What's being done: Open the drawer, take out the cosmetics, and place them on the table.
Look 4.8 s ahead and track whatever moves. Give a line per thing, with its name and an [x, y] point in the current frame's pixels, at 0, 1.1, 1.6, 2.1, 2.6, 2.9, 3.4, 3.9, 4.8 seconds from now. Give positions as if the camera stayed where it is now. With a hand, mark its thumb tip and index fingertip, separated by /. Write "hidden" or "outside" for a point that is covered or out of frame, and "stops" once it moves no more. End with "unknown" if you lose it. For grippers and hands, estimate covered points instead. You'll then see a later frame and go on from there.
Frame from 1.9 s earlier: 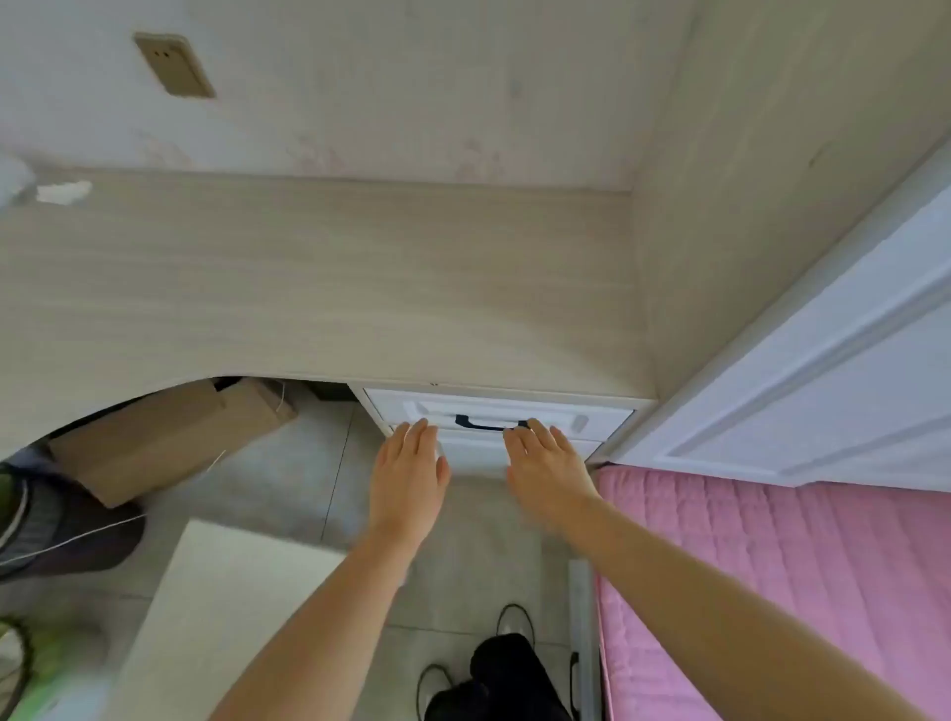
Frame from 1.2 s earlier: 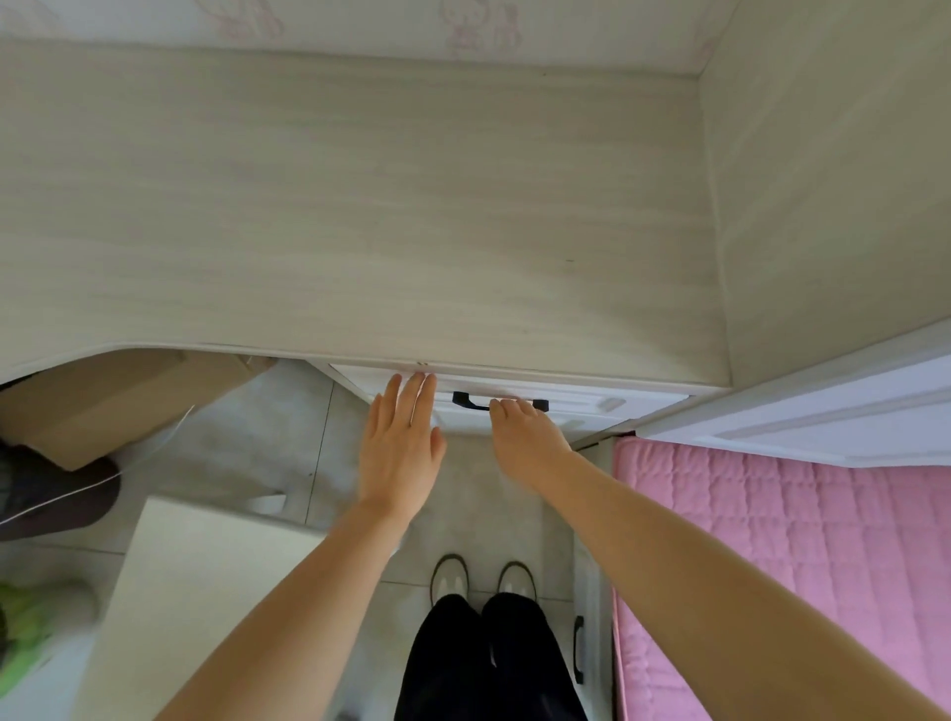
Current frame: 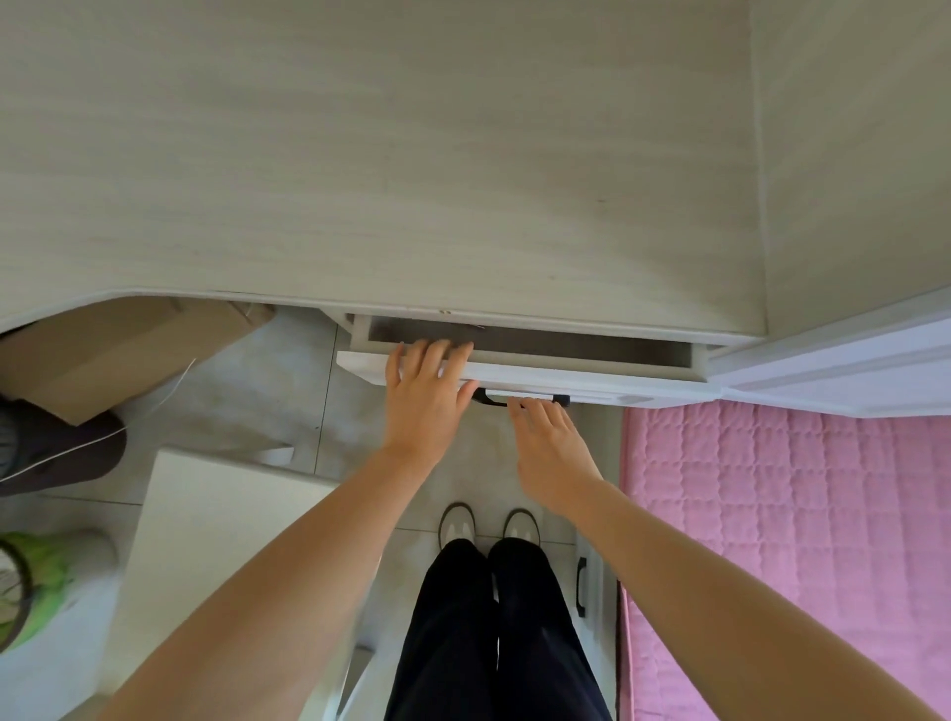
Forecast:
white drawer with black handle: [523, 367] [520, 396] [518, 418] [515, 431] [514, 438] [520, 448] stops
round silver compact with ring: hidden hidden [432, 369] [432, 369] [432, 369] [432, 369] [432, 369] [436, 349] [459, 399]
round pink compact with blue pattern: hidden [528, 396] [528, 396] [528, 396] [528, 396] [528, 396] [528, 396] [525, 391] [564, 440]
left hand: [468, 376]/[460, 346] [460, 486]/[452, 454] [451, 553]/[446, 516] [445, 597]/[439, 556] [452, 613]/[443, 573] [456, 541]/[447, 509] [456, 406]/[458, 374] [444, 382]/[432, 327] [490, 424]/[462, 362]
right hand: [533, 453]/[519, 400] [577, 502]/[578, 459] [576, 574]/[572, 526] [571, 628]/[567, 575] [564, 617]/[559, 566] [566, 548]/[562, 508] [538, 432]/[535, 398] [513, 407]/[521, 349] [548, 463]/[563, 411]

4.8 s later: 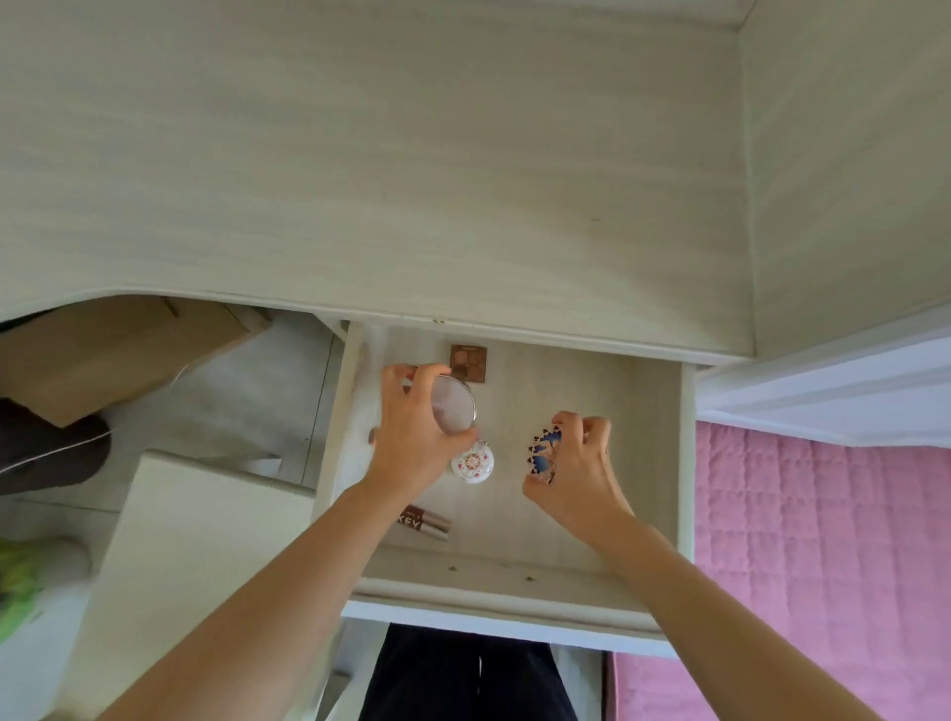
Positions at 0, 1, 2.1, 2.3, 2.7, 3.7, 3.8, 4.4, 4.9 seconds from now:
round silver compact with ring: [447, 404] [399, 178] [391, 134] [391, 136] [393, 146] [399, 131] stops
round pink compact with blue pattern: [553, 455] [545, 217] [463, 171] [462, 169] [464, 157] [469, 140] stops
left hand: [479, 435]/[453, 372] [429, 241]/[405, 155] [412, 176]/[406, 121] [415, 185]/[416, 118] [410, 182]/[410, 135] [407, 191]/[400, 143] [405, 209]/[408, 173] [418, 421]/[429, 399] [432, 442]/[440, 421]
right hand: [537, 478]/[553, 426] [520, 246]/[545, 161] [450, 210]/[455, 142] [446, 201]/[461, 139] [450, 204]/[458, 161] [464, 221]/[483, 165] [475, 240]/[489, 185] [506, 446]/[510, 392] [477, 492]/[492, 451]

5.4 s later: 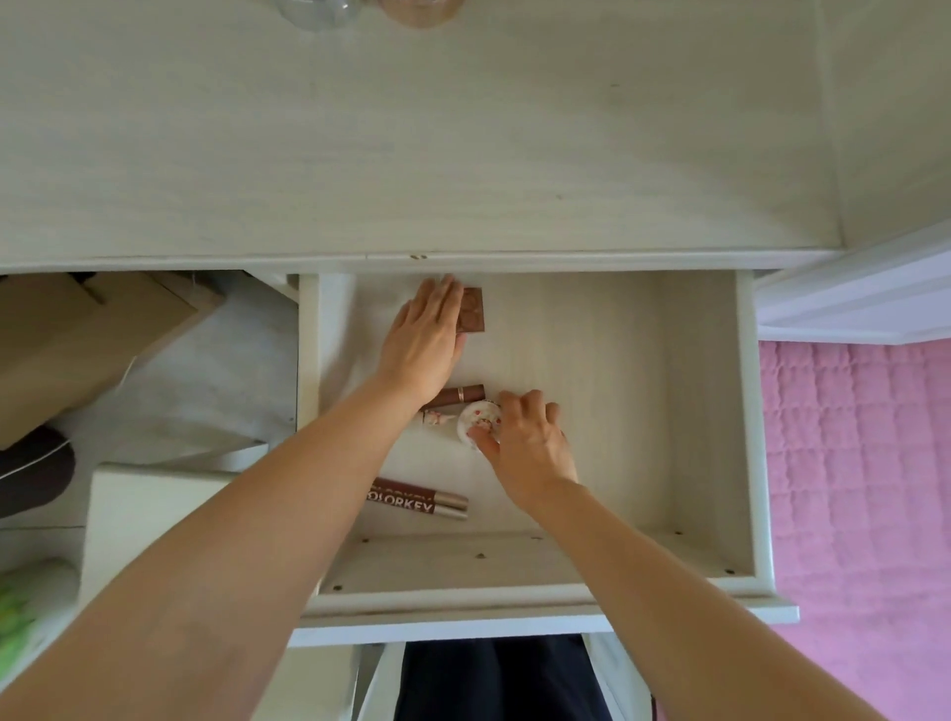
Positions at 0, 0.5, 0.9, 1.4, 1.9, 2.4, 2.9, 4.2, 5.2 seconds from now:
square brown eyeshadow palette: [464, 309] [469, 334] [473, 354] [477, 438] [390, 328] [317, 121] [327, 107] [320, 60] [322, 66]
white floral jar: [480, 424] [469, 453] [493, 474] [558, 464] [563, 350] [483, 139] [426, 104] [412, 66] [412, 54]
left hand: [461, 331]/[453, 278] [461, 355]/[465, 316] [484, 368]/[461, 348] [492, 370]/[466, 394] [424, 302]/[366, 262] [338, 113]/[311, 85] [340, 106]/[323, 72] [357, 155]/[347, 76] [367, 337]/[385, 297]
right hand: [474, 424]/[505, 398] [461, 460]/[490, 428] [477, 488]/[483, 450] [558, 473]/[515, 445] [531, 316]/[523, 298] [437, 68]/[482, 83] [374, 55]/[433, 56] [405, 82]/[401, 8] [504, 314]/[477, 259]

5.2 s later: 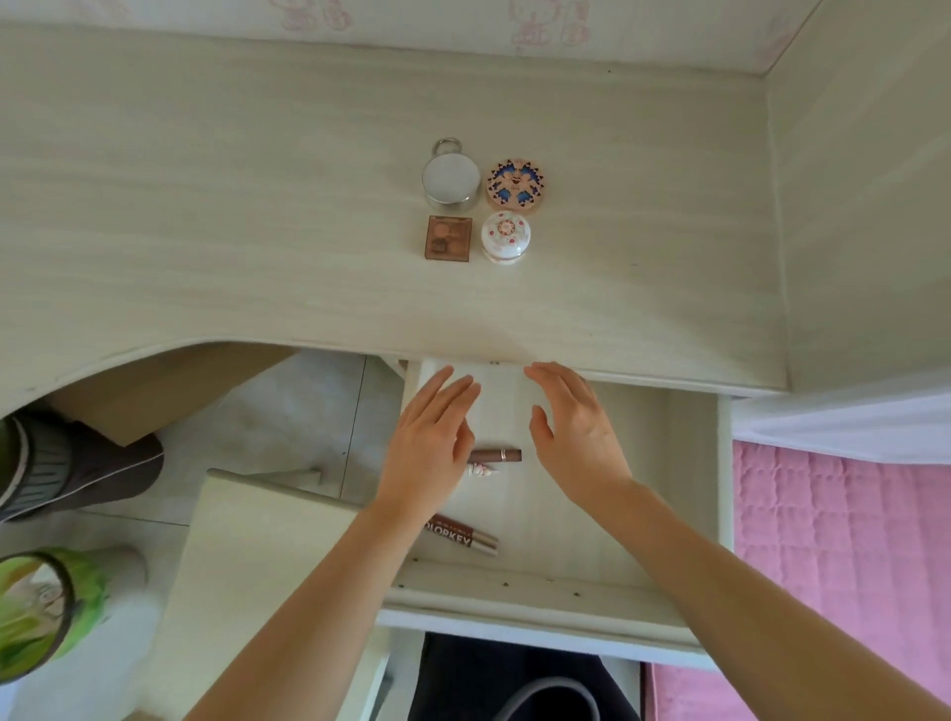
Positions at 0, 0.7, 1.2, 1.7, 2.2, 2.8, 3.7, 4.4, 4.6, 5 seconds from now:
pink lip gloss tube with ornate cap: [473, 468] [473, 468] [472, 470] [473, 468] [474, 489] [474, 482] [477, 477] [502, 463] [523, 457] [568, 385]
brown lipstick with gold band: [495, 455] [495, 455] [487, 457] [522, 466] [496, 537] [482, 549] [499, 527] [609, 513] [645, 493] [675, 420]
slim Colorkey lip pencil: [459, 529] [459, 529] [459, 529] [459, 529] [459, 529] [465, 518] [479, 490] [519, 478] [543, 476] [588, 411]
slim Colorkey lip pencil: [456, 538] [456, 538] [456, 538] [456, 538] [456, 538] [463, 545] [493, 537] [581, 490] [623, 489] [649, 418]
left hand: [458, 412]/[470, 387] [453, 489]/[466, 468] [445, 485]/[461, 470] [457, 488]/[463, 472] [456, 505]/[466, 490] [457, 494]/[465, 481] [462, 491]/[467, 478] [532, 485]/[527, 480] [558, 472]/[556, 467] [602, 402]/[599, 403]
right hand: [546, 408]/[532, 371] [516, 470]/[502, 434] [508, 464]/[492, 446] [525, 480]/[527, 462] [496, 543]/[494, 548] [493, 583]/[494, 564] [507, 533]/[507, 519] [586, 517]/[590, 522] [623, 499]/[625, 516] [654, 418]/[637, 423]

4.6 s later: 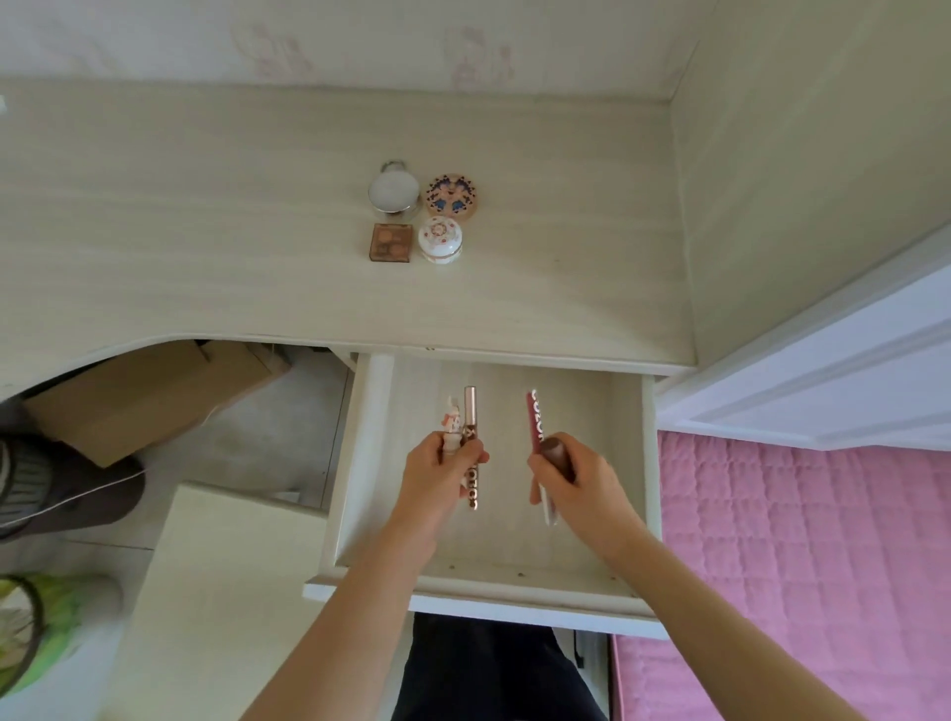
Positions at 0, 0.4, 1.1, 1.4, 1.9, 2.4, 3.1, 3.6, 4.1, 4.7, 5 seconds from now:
pink lip gloss tube with ornate cap: [450, 430] [483, 356] [509, 230] [508, 227] [501, 228] [500, 229] [500, 248] stops
brown lipstick with gold band: [556, 453] [575, 384] [566, 265] [559, 255] [543, 249] stops
slim Colorkey lip pencil: [471, 447] [504, 379] [520, 251] [514, 240] [516, 251] [512, 249] [518, 254] stops
slim Colorkey lip pencil: [541, 455] [558, 384] [557, 253] [546, 246] [531, 246] stops
left hand: [478, 439]/[478, 436] [508, 368]/[508, 371] [518, 248]/[521, 249] [506, 246]/[507, 244] [498, 243]/[494, 241] [507, 248]/[493, 242] [499, 276]/[491, 260] [467, 385]/[463, 351] [441, 546]/[443, 509] [413, 632]/[418, 584] [387, 638]/[415, 585]
right hand: [535, 459]/[536, 474] [555, 381]/[541, 387] [547, 252]/[545, 250] [540, 257]/[542, 248] [518, 250]/[527, 248] [526, 244]/[541, 241] [560, 266]/[559, 262] [561, 387]/[552, 352] [517, 553]/[517, 508] [547, 643]/[545, 586] [572, 649]/[546, 592]

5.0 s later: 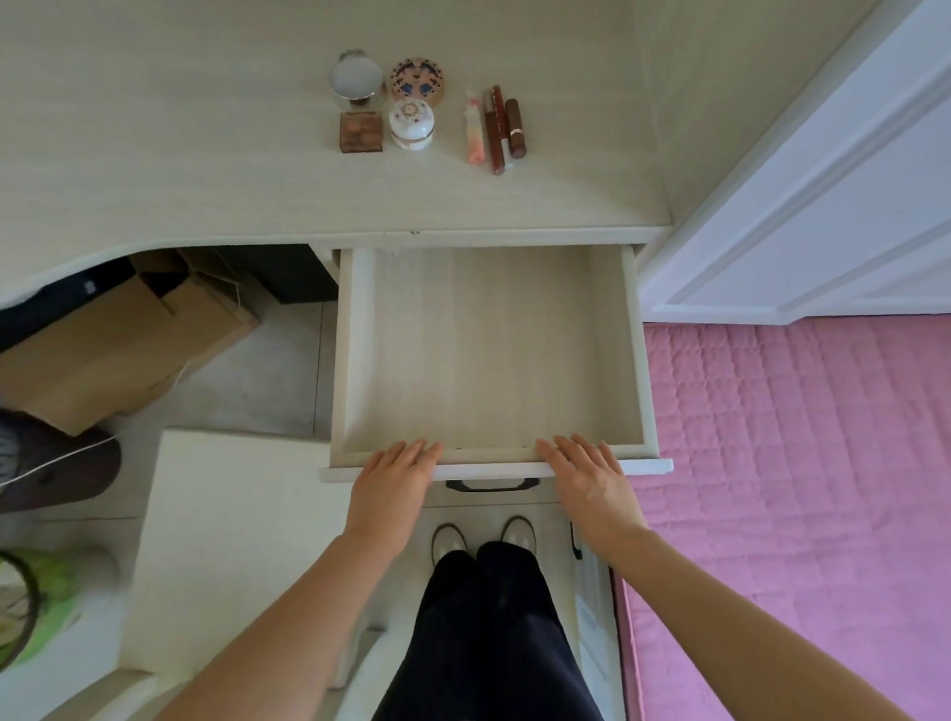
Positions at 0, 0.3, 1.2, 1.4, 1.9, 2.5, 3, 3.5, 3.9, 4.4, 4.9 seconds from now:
white drawer with black handle: [493, 360] [493, 360] [494, 342] [495, 336] [493, 309] [490, 290] [490, 288] [486, 274] [484, 263] stops
left hand: [405, 514]/[425, 465] [390, 518]/[422, 462] [396, 487]/[426, 419] [399, 459]/[427, 400] [403, 380]/[426, 333] [424, 317]/[420, 298] [399, 300]/[398, 313] [401, 276]/[397, 287] [402, 263]/[392, 278] [399, 258]/[392, 270] [438, 267]/[430, 263]
right hand: [578, 499]/[550, 452] [594, 502]/[552, 450] [587, 421]/[548, 402] [587, 406]/[548, 383] [582, 364]/[543, 329] [565, 315]/[567, 307] [564, 305]/[558, 306] [564, 277]/[552, 273] [566, 271]/[552, 259] [566, 263]/[548, 251] [580, 283]/[582, 276]

